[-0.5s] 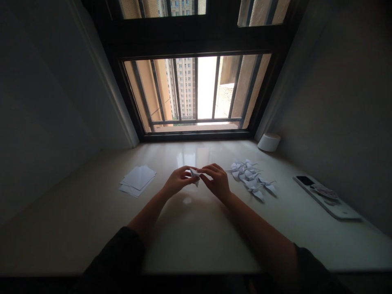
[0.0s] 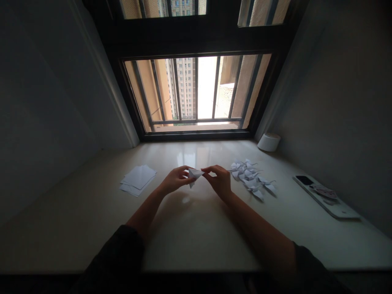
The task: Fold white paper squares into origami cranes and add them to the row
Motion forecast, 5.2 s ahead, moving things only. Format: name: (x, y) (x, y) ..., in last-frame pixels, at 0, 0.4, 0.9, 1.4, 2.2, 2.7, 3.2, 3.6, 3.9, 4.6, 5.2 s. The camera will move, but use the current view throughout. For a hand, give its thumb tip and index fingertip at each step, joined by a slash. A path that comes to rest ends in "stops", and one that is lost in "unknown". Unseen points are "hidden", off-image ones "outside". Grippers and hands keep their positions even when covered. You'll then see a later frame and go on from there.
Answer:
left hand: (196, 180)/(197, 172) (191, 178)/(193, 172) (191, 178)/(193, 172) (191, 178)/(193, 172) (190, 174)/(191, 175) (191, 175)/(190, 162) (190, 173)/(189, 165) (190, 173)/(190, 166) (190, 170)/(191, 164) (193, 173)/(195, 165) (197, 181)/(198, 166)
right hand: (202, 172)/(203, 170) (202, 173)/(202, 171) (196, 177)/(195, 169) (196, 177)/(196, 169) (196, 177)/(194, 170) (198, 174)/(195, 169) (198, 174)/(197, 169) (199, 173)/(197, 169) (195, 178)/(193, 168) (196, 176)/(196, 167) (199, 173)/(198, 168)

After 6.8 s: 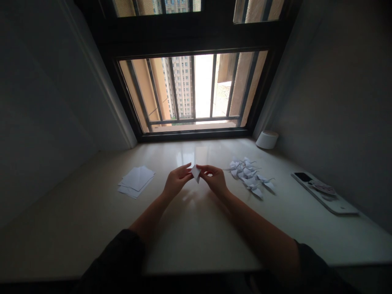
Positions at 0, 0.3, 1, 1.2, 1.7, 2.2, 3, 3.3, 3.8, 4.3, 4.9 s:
left hand: (195, 175)/(193, 164) (193, 173)/(195, 169) (193, 174)/(194, 172) (193, 174)/(194, 173) (193, 174)/(194, 172) (193, 173)/(194, 170) (193, 173)/(194, 169) (192, 173)/(194, 169) (193, 173)/(194, 169) (192, 172)/(193, 169) (193, 173)/(194, 173)
right hand: (198, 172)/(197, 166) (197, 172)/(196, 166) (195, 175)/(192, 169) (195, 175)/(192, 170) (194, 177)/(192, 173) (195, 177)/(195, 166) (198, 174)/(192, 169) (196, 175)/(191, 170) (198, 174)/(197, 170) stops

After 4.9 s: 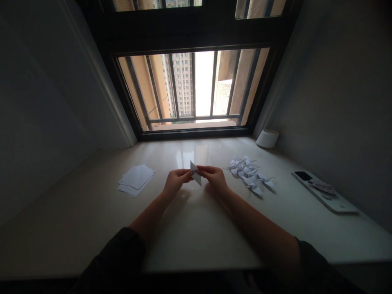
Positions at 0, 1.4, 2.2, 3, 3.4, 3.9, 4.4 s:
left hand: (193, 172)/(194, 171) (188, 167)/(189, 164) (181, 162)/(182, 161) (186, 165)/(187, 167) (186, 164)/(190, 165) (192, 169)/(194, 171) (191, 168)/(194, 168)
right hand: (198, 171)/(197, 166) (194, 175)/(195, 177) (194, 175)/(195, 177) (192, 177)/(196, 182) (193, 175)/(197, 181) (195, 174)/(194, 178) (193, 175)/(194, 178)

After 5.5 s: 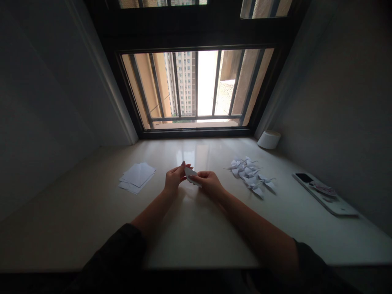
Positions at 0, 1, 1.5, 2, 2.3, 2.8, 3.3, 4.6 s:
white folded origami paper: (191, 175) (195, 167) (195, 167) (191, 165) stops
left hand: (186, 162)/(189, 165) (192, 167)/(192, 169) (194, 167)/(197, 167) (191, 166)/(192, 165) stops
right hand: (192, 177)/(194, 181) (195, 172)/(194, 172) (197, 174)/(193, 164) (196, 171)/(195, 166) (199, 168)/(196, 167) (201, 169)/(201, 167) (197, 171)/(198, 165) (198, 171)/(194, 170)

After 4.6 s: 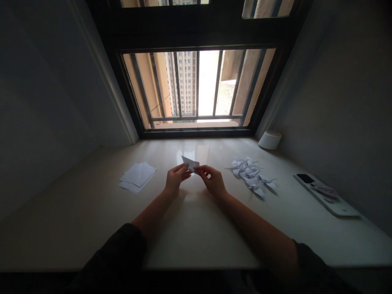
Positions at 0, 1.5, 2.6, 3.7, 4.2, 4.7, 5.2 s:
white folded origami paper: (191, 164) (192, 167) (197, 171) (190, 164) (190, 165) (189, 167) (190, 164)
left hand: (190, 165)/(190, 163) (193, 167)/(189, 159) (202, 177)/(199, 162) (194, 170)/(195, 162) (193, 171)/(194, 161) (191, 168)/(193, 162) (192, 167)/(193, 162)
right hand: (198, 171)/(195, 170) (202, 172)/(199, 169) (204, 172)/(197, 166) (199, 172)/(202, 159) (198, 173)/(197, 165) (198, 172)/(196, 166) (198, 172)/(198, 161)

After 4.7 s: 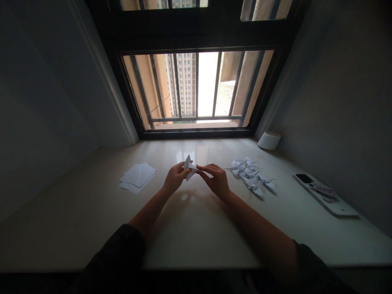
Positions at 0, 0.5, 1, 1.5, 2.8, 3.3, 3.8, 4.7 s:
white folded origami paper: (189, 167) (190, 164) (193, 167) (196, 169) (199, 168) (199, 165) (197, 166) (195, 166)
left hand: (191, 169)/(193, 163) (192, 167)/(193, 163) (194, 170)/(195, 163) (196, 173)/(196, 164) (197, 175)/(196, 168) (199, 173)/(200, 171) (197, 172)/(198, 169) (196, 170)/(197, 169)

